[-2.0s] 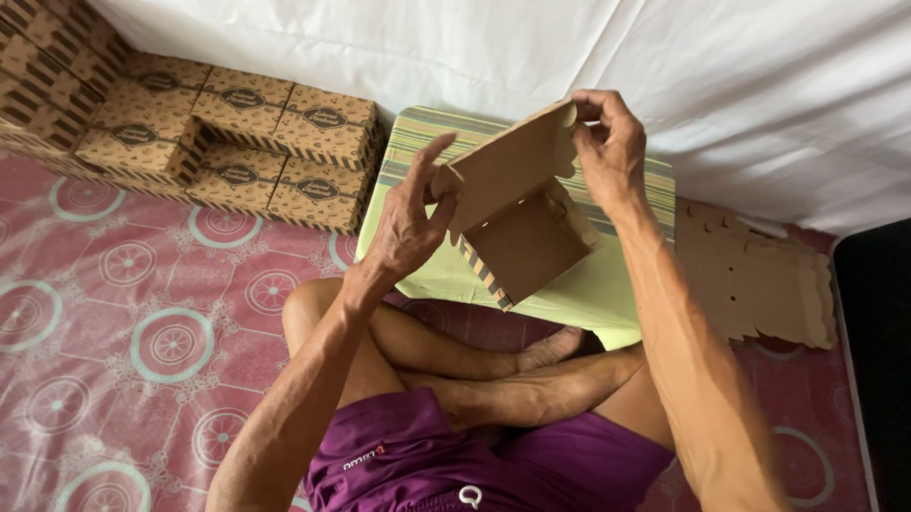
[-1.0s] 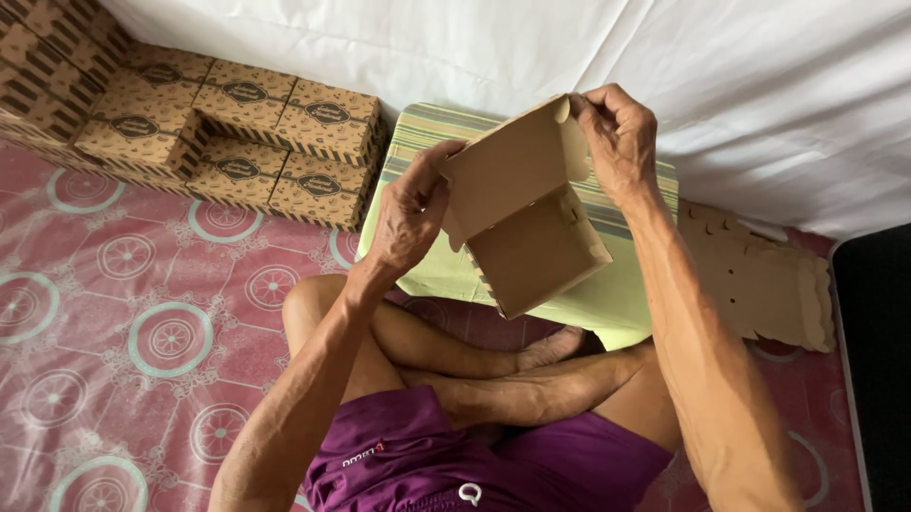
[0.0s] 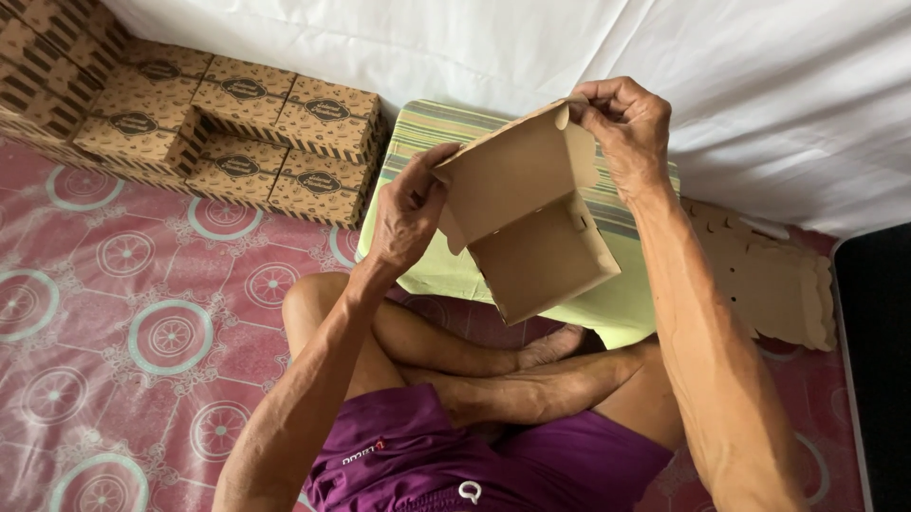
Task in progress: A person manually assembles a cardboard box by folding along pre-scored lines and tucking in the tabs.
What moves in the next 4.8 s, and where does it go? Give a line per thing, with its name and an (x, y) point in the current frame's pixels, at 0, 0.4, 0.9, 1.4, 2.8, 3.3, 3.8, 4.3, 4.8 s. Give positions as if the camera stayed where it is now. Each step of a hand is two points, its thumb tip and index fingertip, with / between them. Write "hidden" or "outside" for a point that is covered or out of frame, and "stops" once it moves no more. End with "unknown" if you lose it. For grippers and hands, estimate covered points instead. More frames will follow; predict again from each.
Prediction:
printed brown cardboard box: (524, 213) (521, 212) (524, 201) (541, 201) (537, 201) stops
left hand: (443, 189)/(456, 149) (440, 185)/(446, 148) (458, 181)/(477, 142) (475, 183)/(495, 143) (467, 189)/(470, 189) stops
right hand: (568, 111)/(577, 93) (573, 119)/(576, 87) (598, 114)/(606, 93) (479, 181)/(485, 172) (486, 187)/(488, 189) (483, 188)/(486, 191) (480, 191)/(485, 194) (484, 187)/(484, 190) (483, 182)/(479, 190)

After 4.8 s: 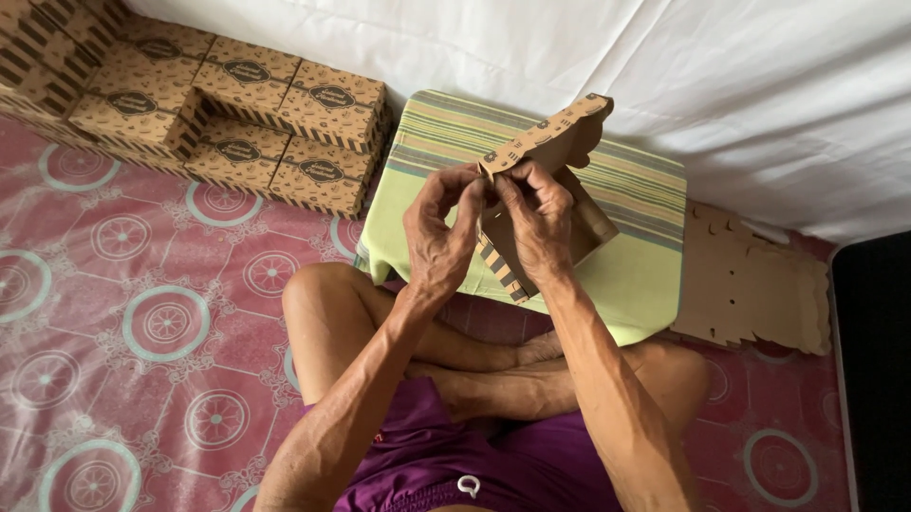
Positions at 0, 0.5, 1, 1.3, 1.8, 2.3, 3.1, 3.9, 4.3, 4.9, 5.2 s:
left hand: (480, 184)/(483, 178) (481, 190)/(482, 154) (476, 185)/(481, 161) (464, 183)/(450, 168) (479, 190)/(474, 191) (467, 191)/(468, 198) (464, 186)/(466, 189) (453, 185)/(458, 152) (486, 171)/(493, 157) (500, 176)/(508, 159) (502, 177)/(510, 165)
right hand: (493, 175)/(488, 183) (497, 174)/(491, 184) (491, 175)/(488, 185) (483, 179)/(480, 186) (478, 179)/(475, 183) (469, 176)/(470, 182) (470, 169)/(472, 166) (472, 180)/(476, 175) (489, 179)/(492, 185) (493, 190)/(497, 191) (494, 191)/(496, 194)

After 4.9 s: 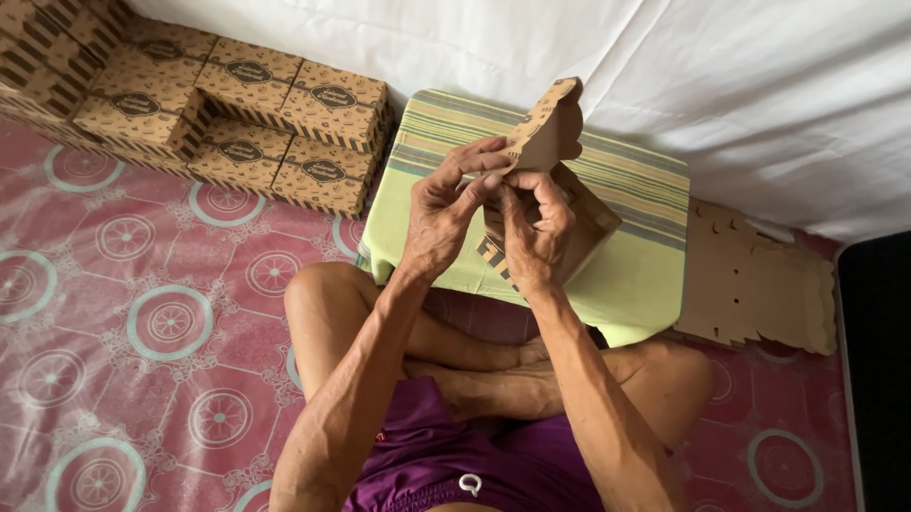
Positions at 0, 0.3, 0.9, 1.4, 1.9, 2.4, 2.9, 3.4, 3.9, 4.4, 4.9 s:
printed brown cardboard box: (547, 192) (547, 193) (547, 194) (549, 193) (548, 195) (546, 203) (536, 197) (538, 194) (531, 192) (531, 170) (522, 177)
left hand: (499, 174)/(507, 157) (501, 175)/(509, 163) (511, 189)/(521, 176) (510, 185)/(517, 178) (521, 195)/(516, 163) (521, 203)/(518, 175) (500, 166)/(505, 146) (482, 158)/(492, 138) (472, 114)/(484, 101) (541, 150)/(543, 132) (610, 136)/(595, 151)
right hand: (492, 188)/(496, 189) (493, 189)/(495, 192) (499, 200)/(500, 203) (503, 198)/(504, 201) (505, 203)/(497, 206) (590, 106)/(606, 84) (605, 116)/(621, 80) (599, 115)/(611, 84) (605, 117)/(628, 94) (616, 130)/(639, 107) (602, 149)/(625, 131)

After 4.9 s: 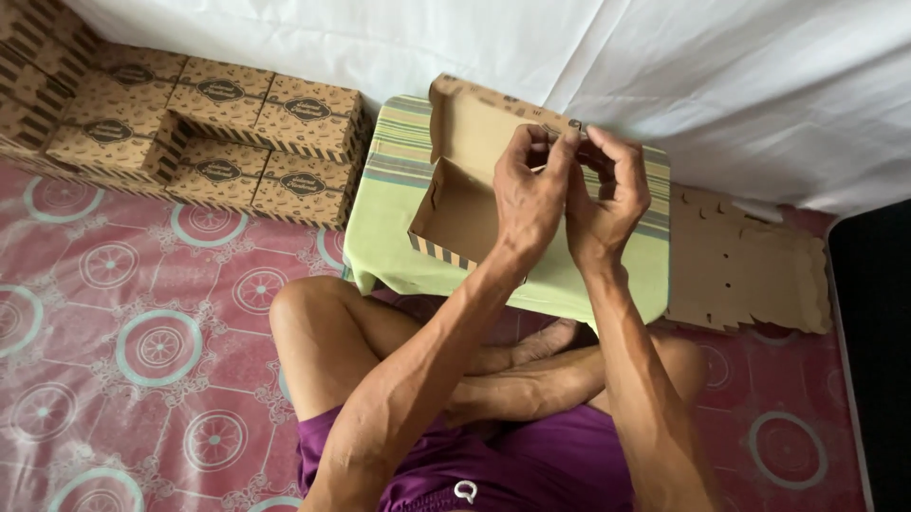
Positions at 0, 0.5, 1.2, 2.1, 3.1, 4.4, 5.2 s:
left hand: (574, 134)/(563, 150) (573, 134)/(564, 146) (561, 146)/(558, 151) (554, 156)/(552, 159) (556, 165)/(552, 170) (557, 169)/(555, 170) (552, 162)/(550, 170)
right hand: (569, 148)/(588, 128) (568, 158)/(580, 148) (591, 155)/(587, 151) (577, 155)/(577, 151) (574, 162)/(576, 160) (571, 172)/(573, 166) (572, 192)/(572, 166)

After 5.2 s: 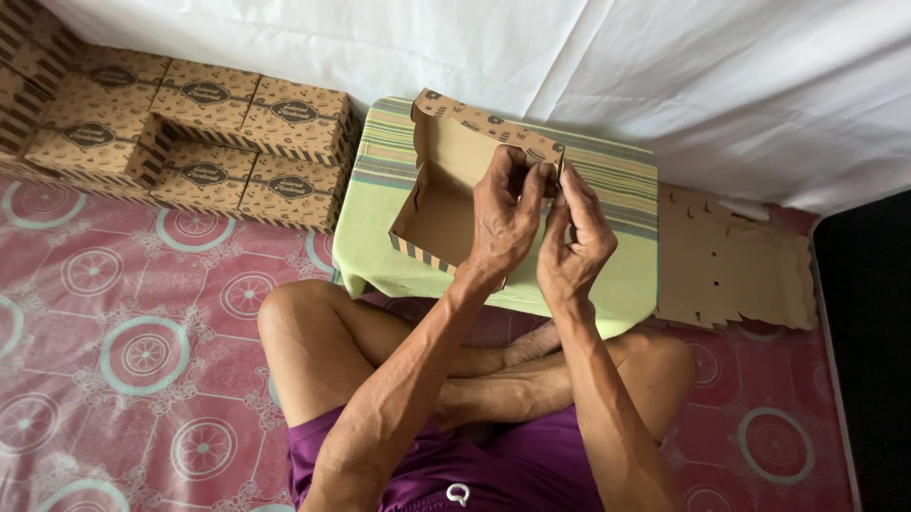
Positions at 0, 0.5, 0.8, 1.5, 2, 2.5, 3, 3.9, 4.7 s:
printed brown cardboard box: (474, 188) (475, 189) (478, 180) (487, 183) (492, 182) (497, 180) (496, 191) (496, 207) (498, 210)
left hand: (542, 163)/(540, 170) (538, 172)/(530, 174) (470, 164)/(468, 163) (418, 108)/(419, 127) (418, 108)/(415, 136) (423, 114)/(421, 137) (435, 138)/(425, 146) (430, 167)/(425, 172) (433, 161)/(457, 134)
right hand: (561, 193)/(561, 166) (543, 175)/(560, 150) (554, 140)/(555, 154) (571, 130)/(572, 124) (573, 113)/(573, 122) (578, 121)/(580, 119) (586, 130)/(587, 159) (585, 171)/(579, 175) (584, 181)/(576, 151)

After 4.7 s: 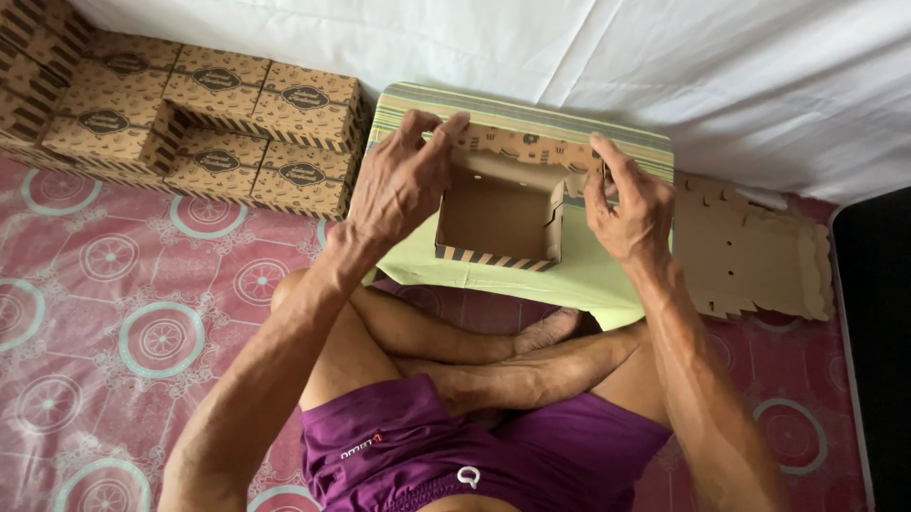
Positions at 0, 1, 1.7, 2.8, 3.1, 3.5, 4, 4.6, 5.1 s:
printed brown cardboard box: (511, 198) (503, 217) (502, 230) stops
left hand: (445, 147)/(470, 119) (433, 183)/(459, 165) (426, 257)/(458, 225) (426, 274)/(441, 236) (436, 274)/(446, 232) (435, 270)/(447, 230) (438, 272)/(446, 230) (466, 266)/(484, 242) (478, 264)/(492, 235)
right hand: (599, 168)/(592, 136) (593, 206)/(582, 182) (555, 285)/(554, 233) (559, 284)/(552, 243) (563, 281)/(554, 251) (567, 280)/(560, 257) (567, 281)/(561, 255) (556, 285)/(556, 273) (544, 285)/(549, 273)

